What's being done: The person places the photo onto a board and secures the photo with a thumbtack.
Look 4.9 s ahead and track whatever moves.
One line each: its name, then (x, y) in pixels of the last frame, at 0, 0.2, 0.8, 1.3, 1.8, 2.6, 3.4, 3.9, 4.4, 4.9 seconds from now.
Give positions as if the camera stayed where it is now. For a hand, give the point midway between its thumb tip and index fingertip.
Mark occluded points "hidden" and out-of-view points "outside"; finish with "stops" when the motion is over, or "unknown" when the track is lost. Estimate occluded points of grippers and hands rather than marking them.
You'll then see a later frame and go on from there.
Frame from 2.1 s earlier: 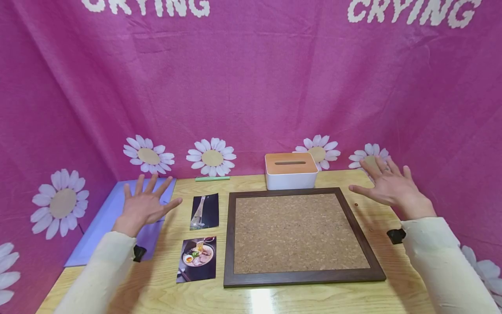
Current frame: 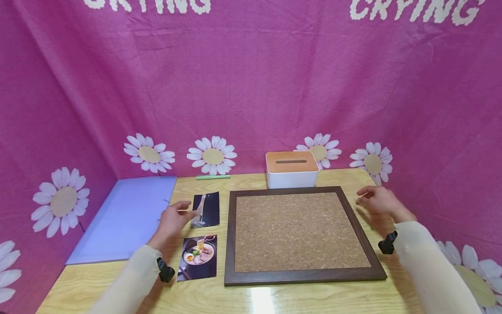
Eiffel Tower photo: (206, 210) (206, 210) (206, 210) (206, 211) (203, 210) (204, 207) (230, 215) (249, 225) (256, 230) (258, 230)
red thumbtack: (358, 203) (358, 203) (357, 202) (356, 202) (358, 203) (351, 195) (314, 191) (293, 196) (278, 203) (264, 210)
left hand: (199, 204) (202, 207) (203, 211) (202, 212) (199, 210) (199, 205) (224, 214) (242, 222) (250, 228) (250, 230)
right hand: (355, 195) (356, 198) (355, 201) (355, 202) (357, 201) (351, 193) (315, 191) (295, 194) (281, 201) (269, 207)

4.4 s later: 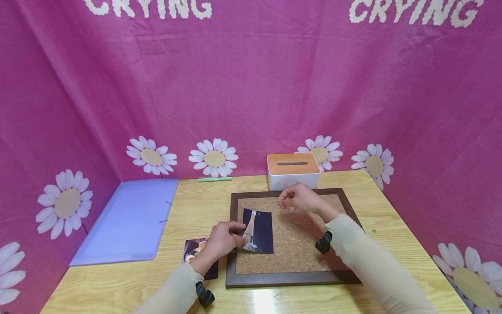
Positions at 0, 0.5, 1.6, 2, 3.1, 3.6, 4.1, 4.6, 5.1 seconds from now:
red thumbtack: (279, 204) (266, 211) (261, 212) stops
left hand: (251, 230) (251, 232) (252, 233) (252, 235) (240, 225) (218, 225) (200, 234) (192, 248) (195, 252)
right hand: (282, 202) (270, 209) (263, 210) (263, 211) (275, 204) (298, 197) (324, 197) (348, 203) (364, 215)

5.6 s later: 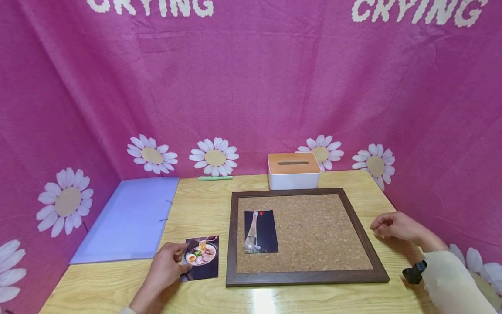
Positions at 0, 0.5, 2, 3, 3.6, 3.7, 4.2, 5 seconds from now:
ramen bowl photo: (200, 258) (198, 256) (230, 228) (286, 222) (301, 226) (302, 227) stops
green thumbtack: (373, 229) (374, 230) (351, 202) (327, 196) (321, 197) (319, 198) (314, 204) (304, 213)
left hand: (195, 252) (192, 252) (221, 224) (275, 216) (291, 219) (292, 220) (294, 223) (295, 225)
right hand: (372, 228) (373, 228) (348, 198) (326, 194) (321, 196) (320, 196) (314, 201) (305, 211)

